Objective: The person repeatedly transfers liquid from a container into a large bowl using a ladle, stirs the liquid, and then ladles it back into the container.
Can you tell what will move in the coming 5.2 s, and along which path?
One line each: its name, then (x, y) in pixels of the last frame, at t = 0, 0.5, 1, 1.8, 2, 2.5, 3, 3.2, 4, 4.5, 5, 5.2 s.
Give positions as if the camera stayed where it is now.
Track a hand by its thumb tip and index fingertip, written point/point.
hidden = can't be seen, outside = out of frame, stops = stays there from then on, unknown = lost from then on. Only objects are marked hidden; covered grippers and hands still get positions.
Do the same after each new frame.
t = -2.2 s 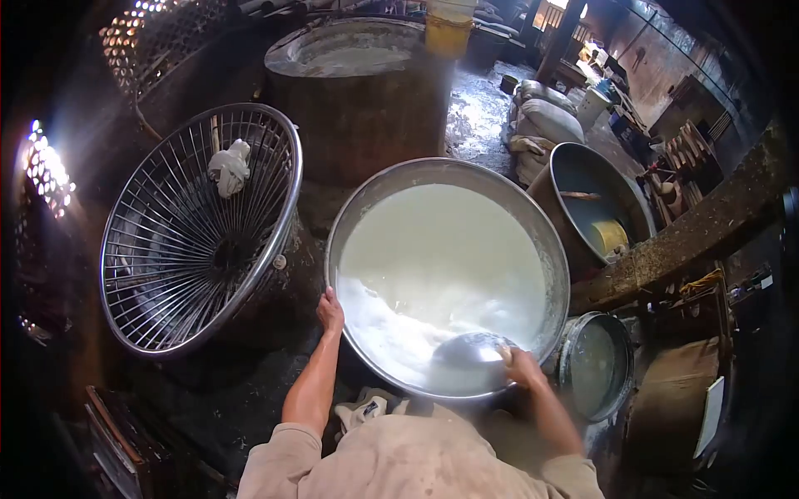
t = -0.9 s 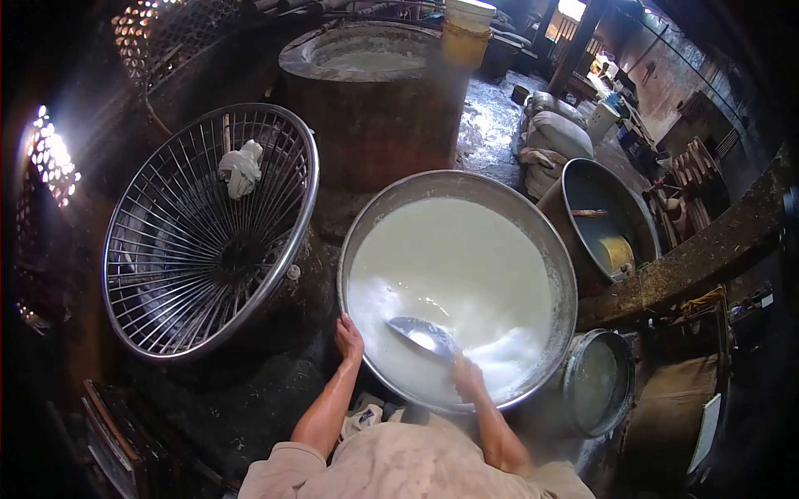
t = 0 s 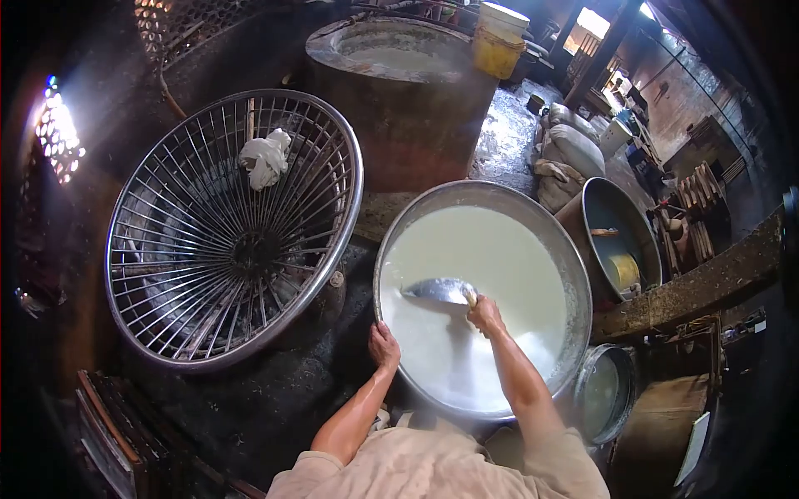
metal ladle with wooden handle: (441, 292) (482, 355) (546, 365) (487, 335) (464, 346) (451, 324) (440, 286) (453, 311) (538, 372) (532, 312) (470, 341) (448, 347)
right hand: (475, 307)/(476, 303) (507, 372)/(508, 366) (586, 383)/(583, 364) (514, 361)/(513, 353) (491, 375)/(492, 368) (495, 364)/(495, 344) (477, 300)/(476, 296) (486, 323)/(485, 319) (579, 384)/(576, 370) (559, 336)/(558, 327) (497, 371)/(498, 362) (480, 384)/(484, 368)

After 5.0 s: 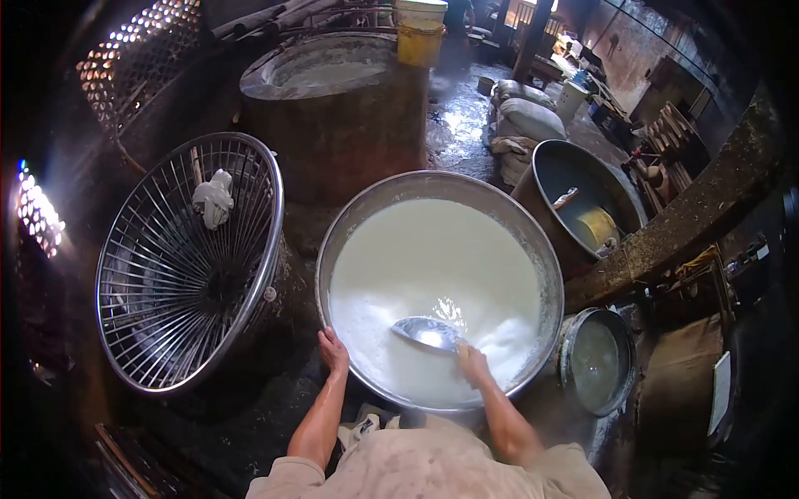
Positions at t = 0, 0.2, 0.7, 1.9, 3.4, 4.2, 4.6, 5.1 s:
metal ladle with wooden handle: (427, 333) (402, 343) (376, 254) (502, 354) (585, 350) (599, 349) (498, 316) (437, 310)
left hand: (329, 324)/(329, 331) (329, 325)/(330, 329) (333, 327)/(332, 329) (330, 321)/(327, 328) (369, 392)/(357, 391) (350, 368)/(349, 366) (356, 371)/(356, 374) (361, 372)/(357, 377)
right hand: (461, 359)/(462, 350) (442, 375)/(445, 358) (420, 279)/(419, 260) (550, 373)/(550, 351) (569, 381)/(569, 381) (601, 398)/(603, 398) (504, 375)/(506, 375) (439, 360)/(442, 359)

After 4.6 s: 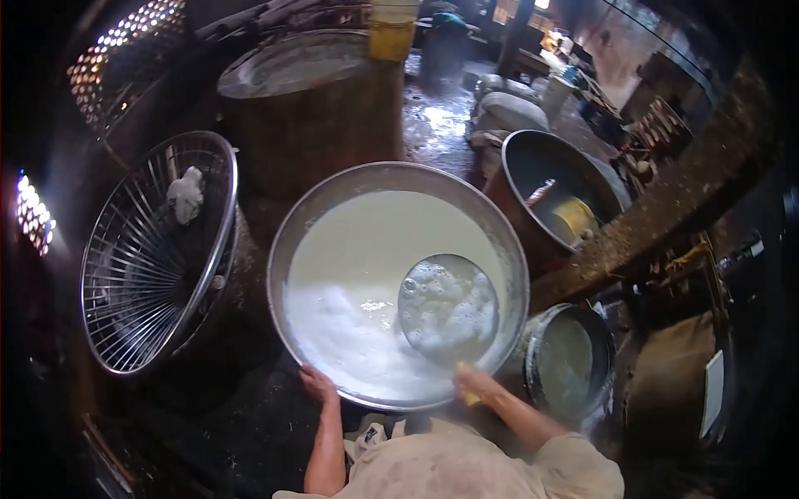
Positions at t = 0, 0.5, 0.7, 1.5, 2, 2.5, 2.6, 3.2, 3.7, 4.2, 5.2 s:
metal ladle with wooden handle: (448, 309) (389, 303) (415, 303) (601, 343) (540, 348) (571, 350) (574, 350) (544, 334) (402, 301) (391, 300) (593, 350)
left hand: (304, 361)/(306, 365) (308, 362)/(307, 368) (307, 362)/(306, 367) (295, 360)/(294, 362) (320, 382)/(309, 382) (326, 383)/(320, 380) (313, 383)/(313, 381) (299, 355)/(303, 357) (304, 358)/(307, 364) (305, 359)/(304, 364) (296, 355)/(296, 364)
right hand: (454, 373)/(457, 373) (390, 354)/(393, 354) (426, 350)/(430, 349) (611, 380)/(615, 379) (525, 378)/(522, 377) (558, 391)/(560, 392) (564, 395)/(565, 394) (551, 391)/(552, 391) (408, 356)/(410, 357) (399, 349)/(400, 349) (601, 384)/(604, 383)

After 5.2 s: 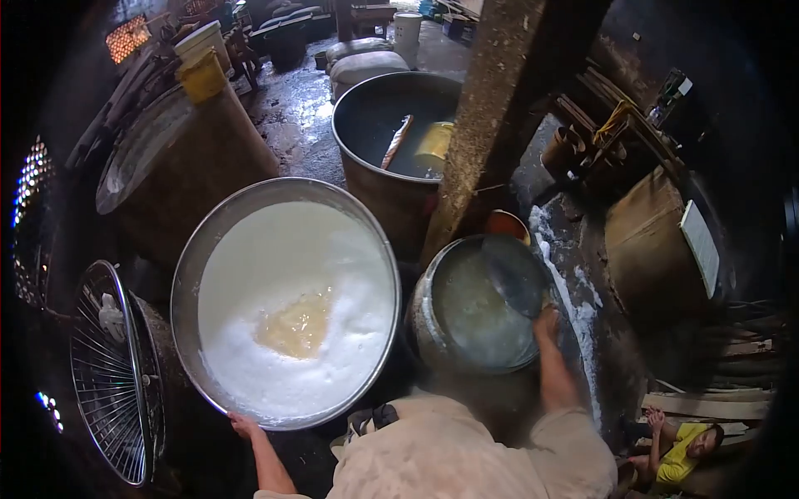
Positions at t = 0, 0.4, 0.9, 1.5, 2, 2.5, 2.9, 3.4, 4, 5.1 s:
metal ladle with wooden handle: (514, 276) (465, 298) (471, 290) (484, 290) (326, 312) (260, 324) (270, 321) (298, 299) (248, 237) (257, 347)
left hand: (228, 407)/(237, 413) (259, 421)/(260, 424) (262, 421)/(263, 422) (241, 421)/(248, 416) (224, 409)/(233, 405) (224, 409)/(233, 409) (224, 409)/(234, 409) (222, 408)/(232, 409) (225, 405)/(232, 404) (214, 393)/(213, 389)
right hand: (542, 310)/(547, 306) (466, 341)/(467, 343) (478, 337)/(479, 337) (514, 344)/(515, 340) (365, 369)/(368, 368) (283, 368)/(284, 368) (295, 364)/(297, 362) (334, 330)/(334, 329) (291, 258)/(296, 241) (273, 340)/(278, 335)

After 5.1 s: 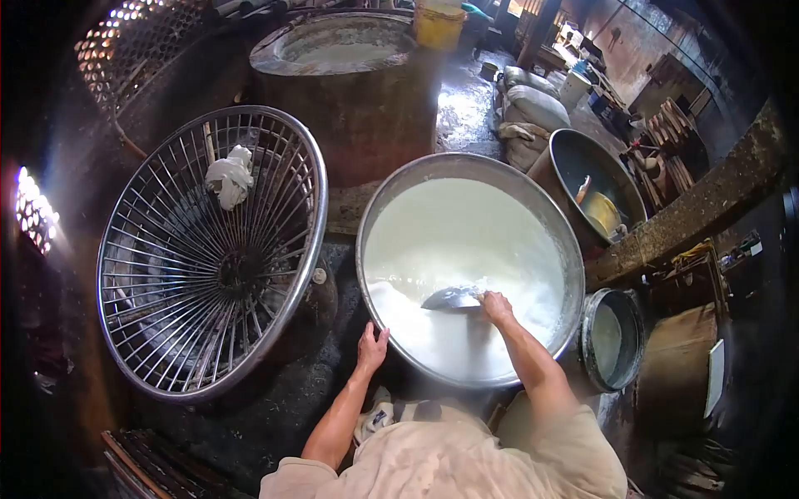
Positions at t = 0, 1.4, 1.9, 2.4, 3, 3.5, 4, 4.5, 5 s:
metal ladle with wooden handle: (452, 299) (506, 282) (449, 317) (424, 244) (436, 281) (500, 329) (552, 286) (510, 280) (456, 320)
left hand: (386, 327)/(377, 321) (358, 395)/(364, 399) (360, 291)/(363, 297) (365, 293)/(367, 300) (365, 293)/(365, 298) (363, 292)/(363, 300) (368, 306)/(366, 313) stops
right hand: (483, 299)/(486, 297) (540, 295)/(538, 292) (486, 340)/(488, 333) (477, 270)/(480, 259) (469, 286)/(470, 281) (527, 335)/(527, 330) (596, 297)/(595, 288) (545, 294)/(543, 289) (493, 340)/(495, 333)

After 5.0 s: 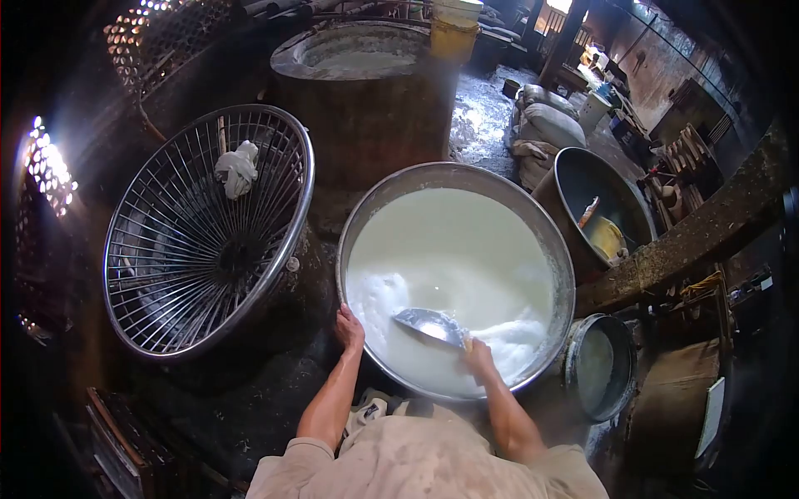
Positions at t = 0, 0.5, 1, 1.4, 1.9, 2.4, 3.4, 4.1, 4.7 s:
metal ladle with wooden handle: (429, 327) (406, 286) (402, 259) (431, 314) (487, 356) (535, 271) (415, 328) (398, 234) (438, 318)
right hand: (465, 352)/(469, 346) (455, 319)/(458, 308) (436, 268)/(439, 266) (458, 317)/(463, 318) (525, 363)/(524, 358) (568, 300)/(570, 290) (452, 359)/(458, 353) (438, 252)/(440, 245) (467, 328)/(470, 326)

